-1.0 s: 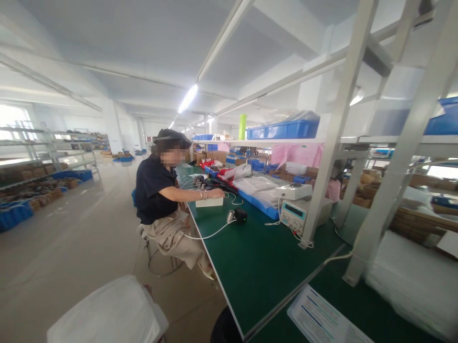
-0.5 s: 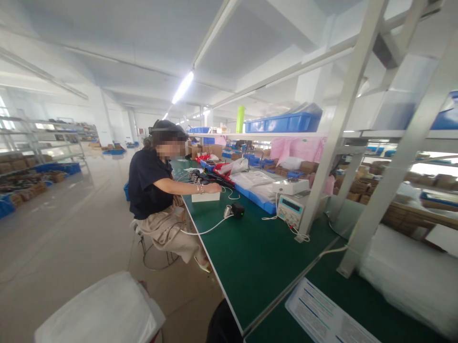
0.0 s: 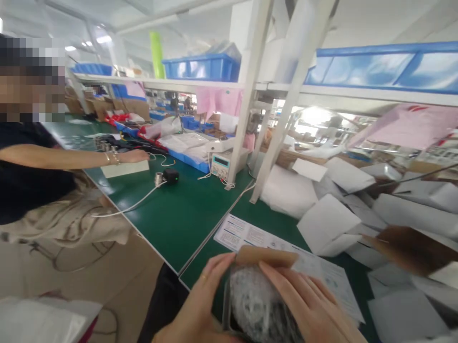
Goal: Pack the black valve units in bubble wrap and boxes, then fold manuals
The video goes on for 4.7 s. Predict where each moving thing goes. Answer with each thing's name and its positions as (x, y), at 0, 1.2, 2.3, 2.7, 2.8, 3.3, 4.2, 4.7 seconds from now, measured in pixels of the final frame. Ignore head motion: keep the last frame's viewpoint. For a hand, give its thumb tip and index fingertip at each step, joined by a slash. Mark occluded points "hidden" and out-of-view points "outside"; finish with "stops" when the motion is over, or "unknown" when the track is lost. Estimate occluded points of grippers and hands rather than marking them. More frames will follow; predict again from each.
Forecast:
white cardboard box: (259, 295) (263, 285) (266, 287) (267, 304) (268, 305) (270, 310) (263, 315) (261, 308)
bubble-wrapped black valve unit: (258, 305) (257, 293) (255, 294) (256, 311) (259, 310) (261, 318) hidden hidden
left hand: (249, 335)/(237, 259) (265, 330)/(255, 304) (272, 330)/(278, 322) (218, 318)/(220, 295) (226, 318)/(229, 290) (248, 328)/(251, 304) (244, 336)/(266, 305) (238, 317)/(256, 330)
right hand: (284, 312)/(267, 270) (243, 332)/(253, 305) (273, 330)/(276, 269) (295, 328)/(280, 288) (296, 308)/(278, 287) (271, 302)/(265, 286) outside/(250, 310) outside/(253, 309)

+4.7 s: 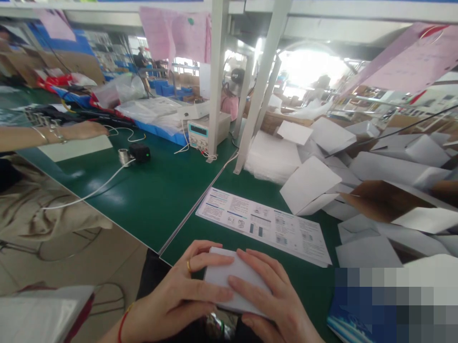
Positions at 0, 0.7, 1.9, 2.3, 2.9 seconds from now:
white cardboard box: hidden outside outside outside (355, 324)
right hand: (239, 318)/(229, 281) (226, 316)/(241, 267) outside outside (455, 333)/(407, 309)

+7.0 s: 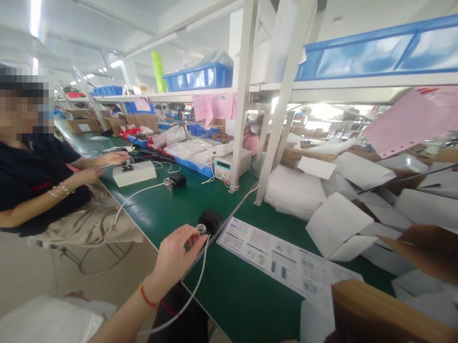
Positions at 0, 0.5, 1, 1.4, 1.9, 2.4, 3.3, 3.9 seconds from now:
black valve unit with white cable: (208, 223) (209, 220) (229, 269) (265, 335) outside (254, 332) outside outside
left hand: (203, 237)/(197, 245) (214, 224)/(206, 210) (230, 279)/(220, 247) outside/(255, 292) outside/(249, 308) outside/(246, 297) outside/(259, 314) outside/(264, 317)

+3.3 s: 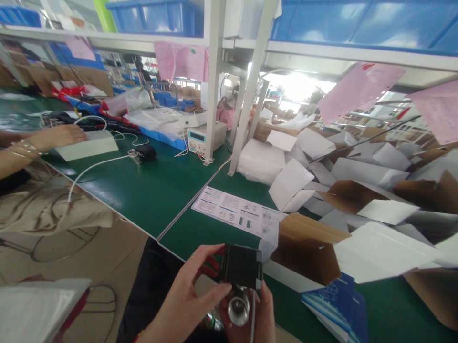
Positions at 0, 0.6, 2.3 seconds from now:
black valve unit with white cable: (241, 274) (244, 281) (206, 273)
left hand: (223, 284)/(224, 251) (226, 293)/(228, 251) (213, 275)/(206, 255)
right hand: (250, 270)/(231, 280) (253, 276)/(217, 294) unknown

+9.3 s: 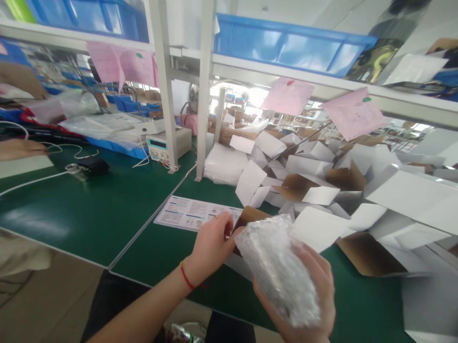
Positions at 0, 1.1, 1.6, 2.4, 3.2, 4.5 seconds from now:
white cardboard box: (247, 238) (245, 254) (242, 256) (236, 262) (227, 271) (223, 282)
black valve unit with white cable: (283, 274) (245, 261) (236, 264) (233, 260) (222, 273) hidden
bubble wrap bag: (279, 269) (242, 258) (234, 259) (233, 258) (222, 271) hidden
left hand: (233, 232)/(229, 233) (228, 257)/(232, 262) (227, 269)/(228, 274) (261, 295)/(260, 277) (211, 292)/(215, 265) (202, 295)/(218, 290)
right hand: (270, 270)/(287, 248) (257, 275)/(246, 256) (243, 283)/(243, 271) (260, 253)/(253, 250) (233, 255)/(228, 246) (224, 299)/(216, 274)

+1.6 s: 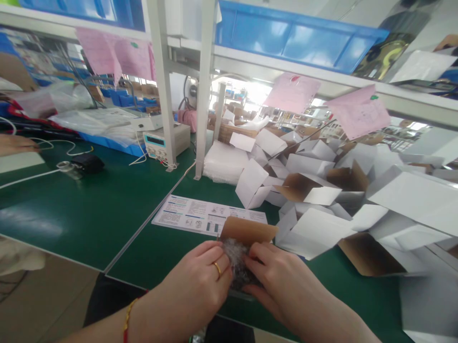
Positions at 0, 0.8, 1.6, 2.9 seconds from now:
white cardboard box: (243, 257) (237, 263) (228, 273) (224, 285)
black valve unit with white cable: (238, 267) (234, 262) (224, 277) hidden
bubble wrap bag: (236, 262) (234, 260) (224, 274) hidden
left hand: (229, 273)/(230, 277) (264, 300)/(263, 280) (213, 298)/(216, 269) (203, 300)/(220, 295)
right hand: (245, 286)/(245, 275) (262, 255)/(254, 250) (235, 258)/(229, 247) (226, 304)/(217, 278)

